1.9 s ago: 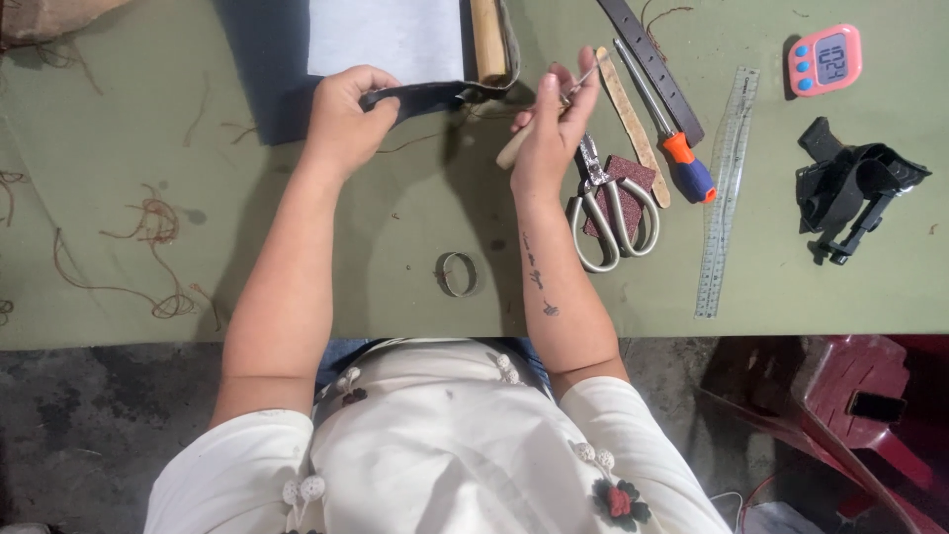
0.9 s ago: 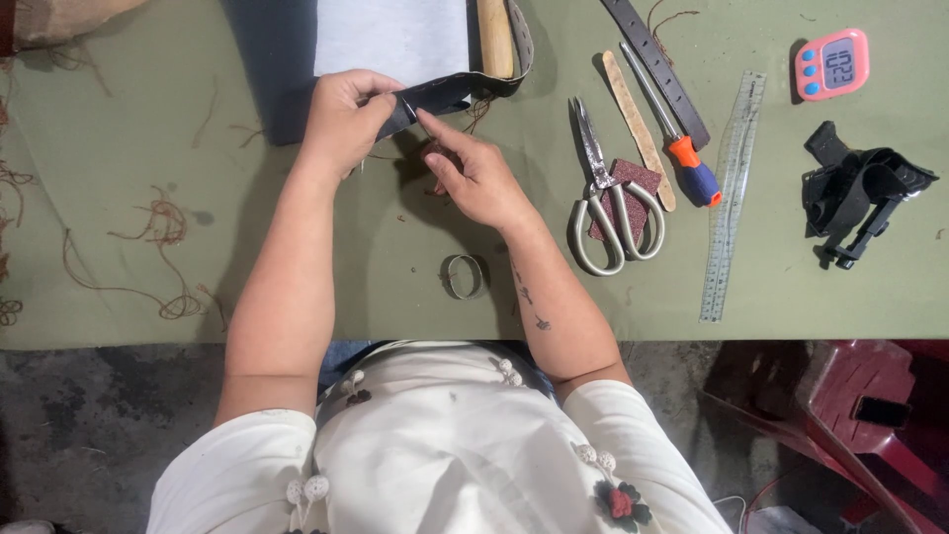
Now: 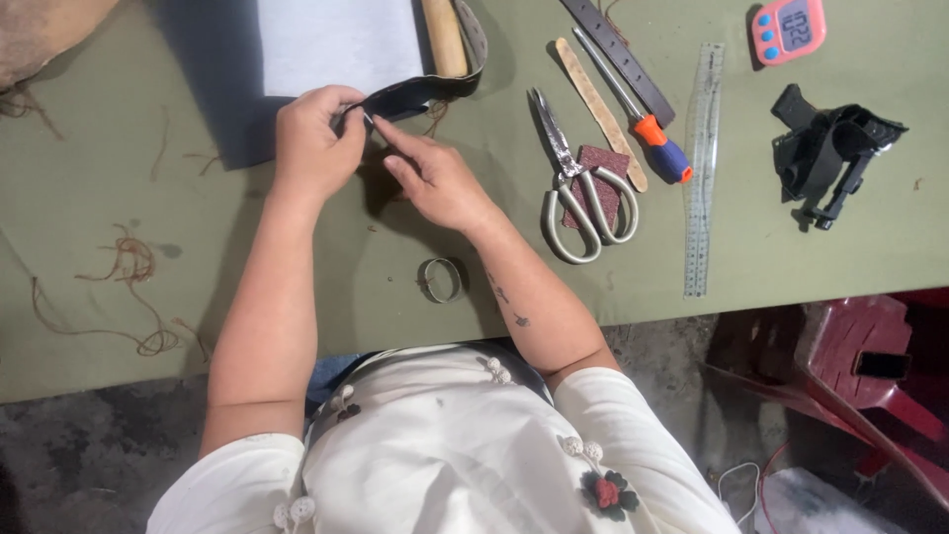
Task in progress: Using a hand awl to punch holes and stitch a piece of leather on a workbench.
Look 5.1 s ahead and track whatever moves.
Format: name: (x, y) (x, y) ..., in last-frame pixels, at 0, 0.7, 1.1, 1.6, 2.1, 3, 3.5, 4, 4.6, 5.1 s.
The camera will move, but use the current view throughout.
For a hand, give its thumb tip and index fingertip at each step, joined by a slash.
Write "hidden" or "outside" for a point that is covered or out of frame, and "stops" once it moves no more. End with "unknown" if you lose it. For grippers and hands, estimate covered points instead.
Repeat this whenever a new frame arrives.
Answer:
wooden-handled awl: (385, 141) (394, 149) (404, 150) (410, 146) (412, 144) (410, 139) (408, 144) (408, 145) (414, 131) (414, 131)
black leather strip with white backing: (437, 88) (435, 113) (443, 120) (422, 117) (413, 106) (421, 106) (407, 104) (405, 106) (409, 90) (410, 88)
reddish-brown stitching thread: (439, 117) hidden hidden (273, 128) (136, 167) (102, 197) (93, 204) (90, 204) (121, 191) (177, 201)
left hand: (354, 111)/(369, 103) (367, 110)/(376, 116) (380, 113)/(383, 110) (236, 141)/(234, 111) outside (353, 100)/(366, 108) (361, 112)/(372, 104) (346, 90)/(356, 89) (319, 177)/(325, 169) (51, 244)/(59, 243)
right hand: (392, 160)/(378, 119) (403, 156)/(378, 115) (396, 150)/(380, 115) (401, 140)/(384, 112) (398, 146)/(383, 113) (404, 147)/(386, 112) (398, 152)/(384, 117) (400, 153)/(382, 119) (405, 134)/(396, 102) (406, 135)/(395, 102)

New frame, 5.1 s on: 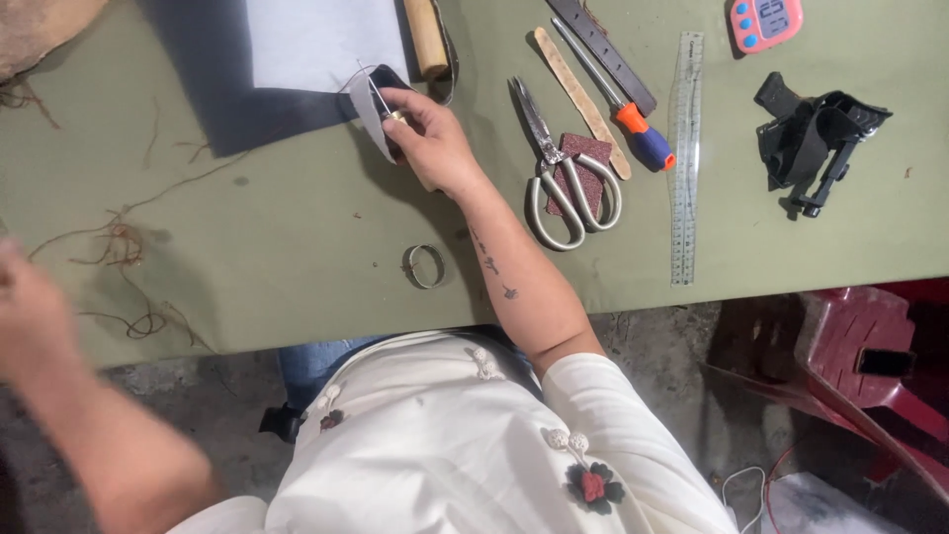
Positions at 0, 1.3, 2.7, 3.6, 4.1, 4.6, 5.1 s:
wooden-handled awl: (397, 120) (380, 134) (385, 133) (411, 104) (483, 90) (499, 80) (483, 80)
black leather strip with white backing: (393, 79) (393, 94) (395, 86) (372, 85) (362, 83) (58, 146) (227, 126)
reddish-brown stitching thread: (171, 188) (127, 214) (123, 212) (172, 191) (370, 67) (450, 80) (432, 84)
left hand: (48, 227)/(56, 227) (331, 81)/(335, 90) (322, 74)/(329, 77) (343, 89)/(349, 92) (243, 74)/(244, 72) (6, 110)/outside (338, 95)/(335, 63)
right hand: (389, 123)/(379, 92) (376, 141)/(362, 103) (385, 141)/(366, 117) (405, 110)/(398, 79) (479, 69)/(482, 37) (506, 57)/(510, 27) (465, 69)/(483, 34)

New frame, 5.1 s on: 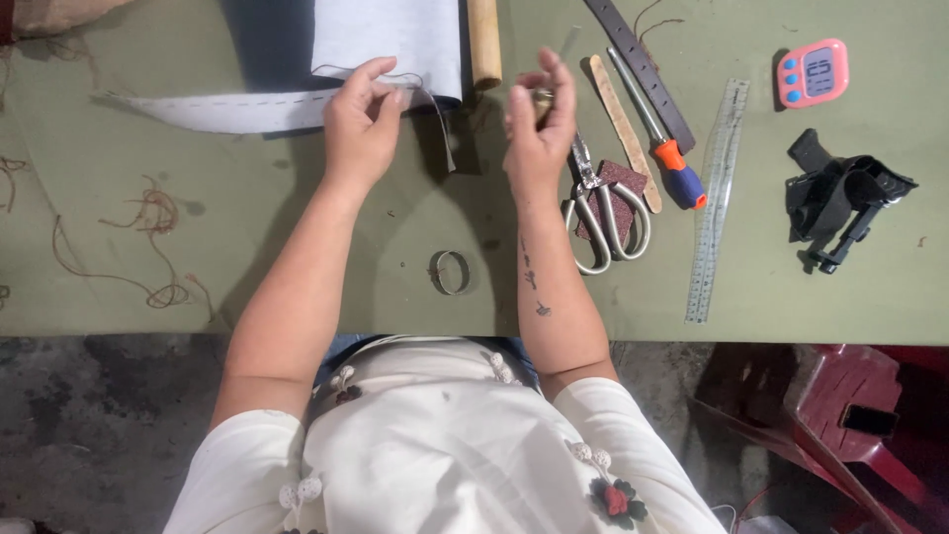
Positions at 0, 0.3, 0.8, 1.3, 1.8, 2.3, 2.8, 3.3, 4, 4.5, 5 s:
wooden-handled awl: (541, 101) (525, 98) (482, 114) (441, 134) (440, 135) (438, 133) (438, 131) (441, 127) (428, 138) (429, 142) (431, 132)
black leather strip with white backing: (282, 111) (283, 111) (284, 115) (287, 117) (287, 117) (294, 116) (312, 122) (317, 130) (344, 136) (390, 145) (388, 138)
reddish-brown stitching thread: (482, 95) (477, 103) (484, 111) (490, 118) (490, 118) (490, 118) (490, 118) (496, 123) (375, 76) (452, 73) (541, 70)
left hand: (395, 95)/(396, 63) (422, 95)/(428, 82) (390, 79)/(403, 74) (391, 79)/(404, 76) (392, 82)/(405, 78) (405, 83)/(412, 84) (416, 91)/(426, 98) (423, 97)/(413, 71) outside unknown
right hand: (526, 88)/(548, 57) (498, 97)/(527, 56) (491, 109)/(486, 70) (441, 144)/(429, 115) (439, 144)/(427, 115) (437, 140)/(427, 115) (441, 135)/(430, 113) (437, 129)/(427, 103) (425, 139)/(414, 120) (426, 146)/(417, 123) (427, 134)/(419, 115)

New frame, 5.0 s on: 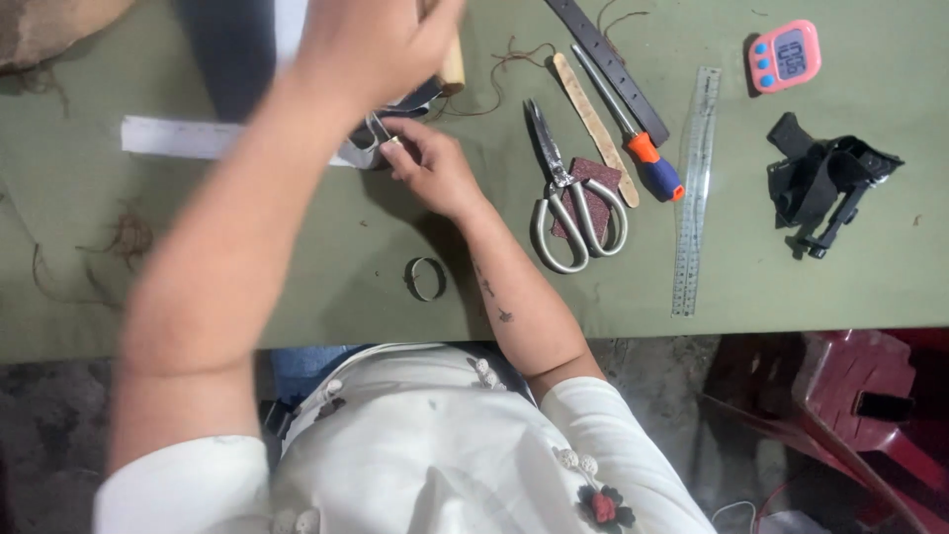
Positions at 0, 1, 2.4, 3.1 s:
wooden-handled awl: (393, 142) (406, 128) (404, 134) (397, 140)
black leather strip with white backing: (350, 151) (289, 145) (271, 149) (273, 150)
left hand: (426, 20)/(422, 23) (374, 98)/(376, 92) (356, 81)/(357, 88) (352, 81)/(357, 88)
right hand: (388, 145)/(380, 127) (397, 133)/(395, 108) (401, 141)/(391, 114) (395, 149)/(382, 111)

